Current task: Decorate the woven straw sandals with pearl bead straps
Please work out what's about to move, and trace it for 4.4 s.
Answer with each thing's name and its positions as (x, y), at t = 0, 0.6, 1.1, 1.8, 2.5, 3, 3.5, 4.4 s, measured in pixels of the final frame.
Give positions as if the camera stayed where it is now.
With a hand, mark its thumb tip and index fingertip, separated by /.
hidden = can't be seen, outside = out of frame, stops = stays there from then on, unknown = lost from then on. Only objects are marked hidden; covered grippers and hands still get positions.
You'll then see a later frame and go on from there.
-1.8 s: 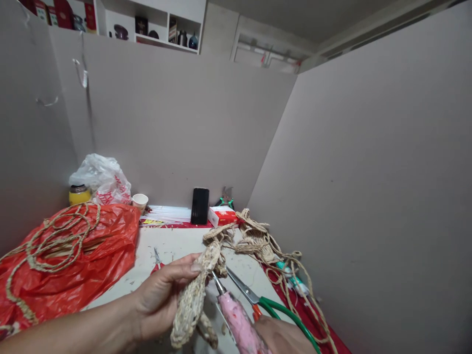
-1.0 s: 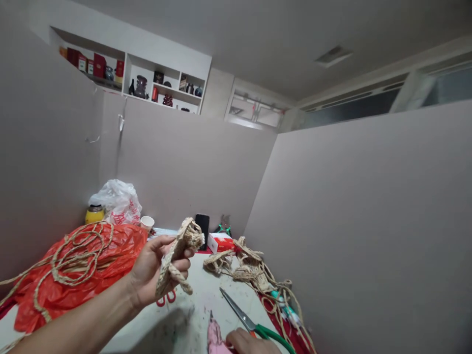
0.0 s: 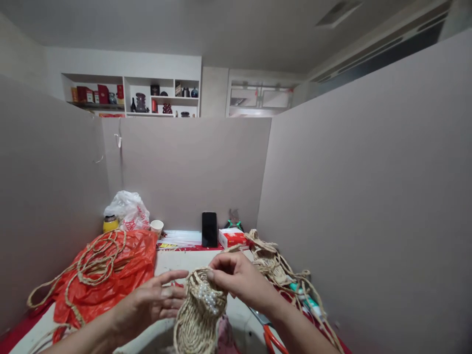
woven straw sandal with pearl strap: (201, 311) (191, 323) (185, 295) (180, 288) (183, 281) (181, 283) (182, 287) (182, 292)
left hand: (173, 295)/(187, 276) (194, 317)/(196, 276) (187, 284)/(185, 269) (179, 279)/(178, 269) (184, 288)/(189, 279) (183, 287)/(186, 281) (182, 295)/(187, 283) (183, 298)/(191, 288)
right hand: (205, 275)/(210, 281) (198, 278)/(202, 293) (196, 300)/(205, 314) (196, 305)/(192, 306) (196, 307)/(193, 314) (194, 320)/(183, 315) (205, 297)/(202, 296) (205, 273)/(210, 277)

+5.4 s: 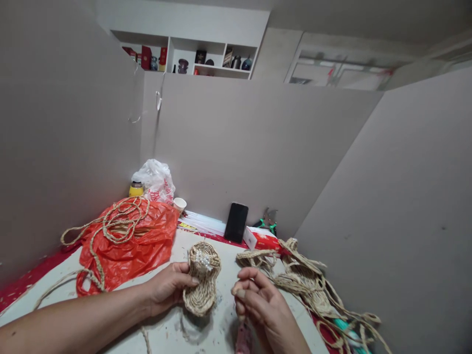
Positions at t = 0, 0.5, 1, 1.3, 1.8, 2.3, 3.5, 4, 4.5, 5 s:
woven straw sandal with pearl strap: (201, 278) (205, 293) (204, 297) (204, 306) (209, 301) (199, 303) (221, 275) (192, 273) (195, 263) (198, 268)
woven straw sandal with pearl strap: (257, 259) (257, 259) (257, 259) (257, 259) (257, 259) (257, 259) (257, 259) (244, 257) (252, 249) (238, 277)
left hand: (200, 288)/(209, 278) (205, 298)/(216, 288) (208, 298)/(216, 295) (210, 308)/(216, 305) (210, 303)/(215, 277) (208, 297)/(207, 278) (201, 274)/(203, 268) (197, 274)/(200, 269) (196, 266)/(200, 260) (199, 271)/(204, 257)
right hand: (236, 287)/(239, 278) (224, 281)/(220, 271) (226, 293)/(230, 265) (224, 296)/(226, 286) (224, 297)/(225, 282) (217, 298)/(213, 281) (221, 281)/(220, 294) (249, 250)/(249, 241) (260, 251)/(258, 250) (250, 281)/(247, 280)

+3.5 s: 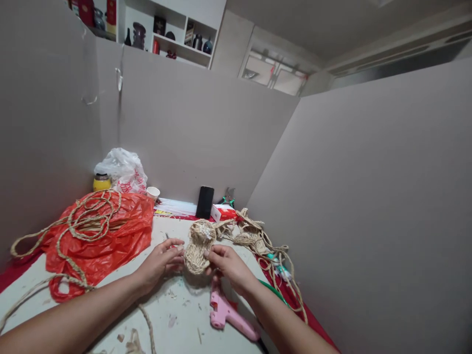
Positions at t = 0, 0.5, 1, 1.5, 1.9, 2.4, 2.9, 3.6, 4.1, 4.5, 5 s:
woven straw sandal with pearl strap: (198, 247) (175, 251) (177, 243) (181, 246) (183, 249) stops
woven straw sandal with pearl strap: (225, 229) (214, 230) (220, 221) (213, 244) (211, 251) stops
right hand: (199, 251)/(199, 261) (217, 224)/(217, 217) (226, 222)/(224, 222) (221, 244)/(219, 245) (219, 250)/(217, 251) (218, 252)/(214, 251) (219, 250)/(216, 251) (220, 249)/(216, 247) stops

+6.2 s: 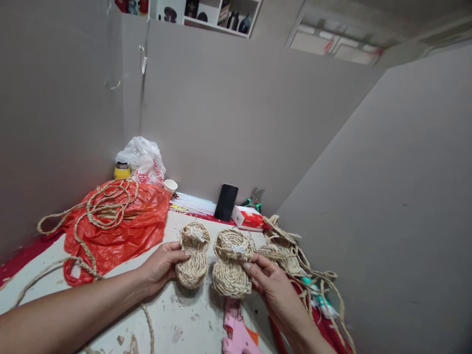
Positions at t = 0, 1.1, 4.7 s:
woven straw sandal with pearl strap: (192, 256) (196, 257) (274, 215)
woven straw sandal with pearl strap: (232, 263) (246, 251) hidden
left hand: (194, 257)/(197, 250) (194, 260)/(199, 253) (259, 215)/(245, 178)
right hand: (243, 262)/(242, 260) (254, 253)/(257, 253) (297, 229)/(289, 217)

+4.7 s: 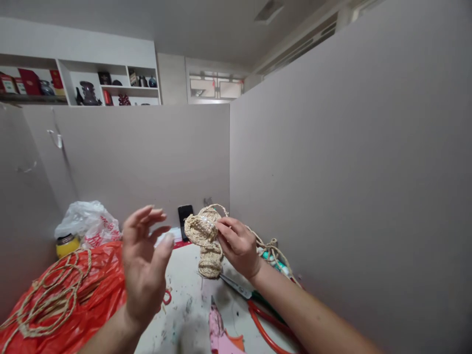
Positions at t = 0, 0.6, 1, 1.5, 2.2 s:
woven straw sandal with pearl strap: (203, 229) (182, 227) (186, 252) (196, 243) (180, 240)
left hand: (158, 248)/(148, 222) (174, 224)/(166, 207) (177, 232)/(178, 213) (187, 236)/(190, 212) (176, 225)/(196, 228)
right hand: (221, 232)/(212, 226) (201, 254)/(196, 242) (197, 249)/(195, 249) (198, 248)/(199, 256) (207, 257)/(205, 251)

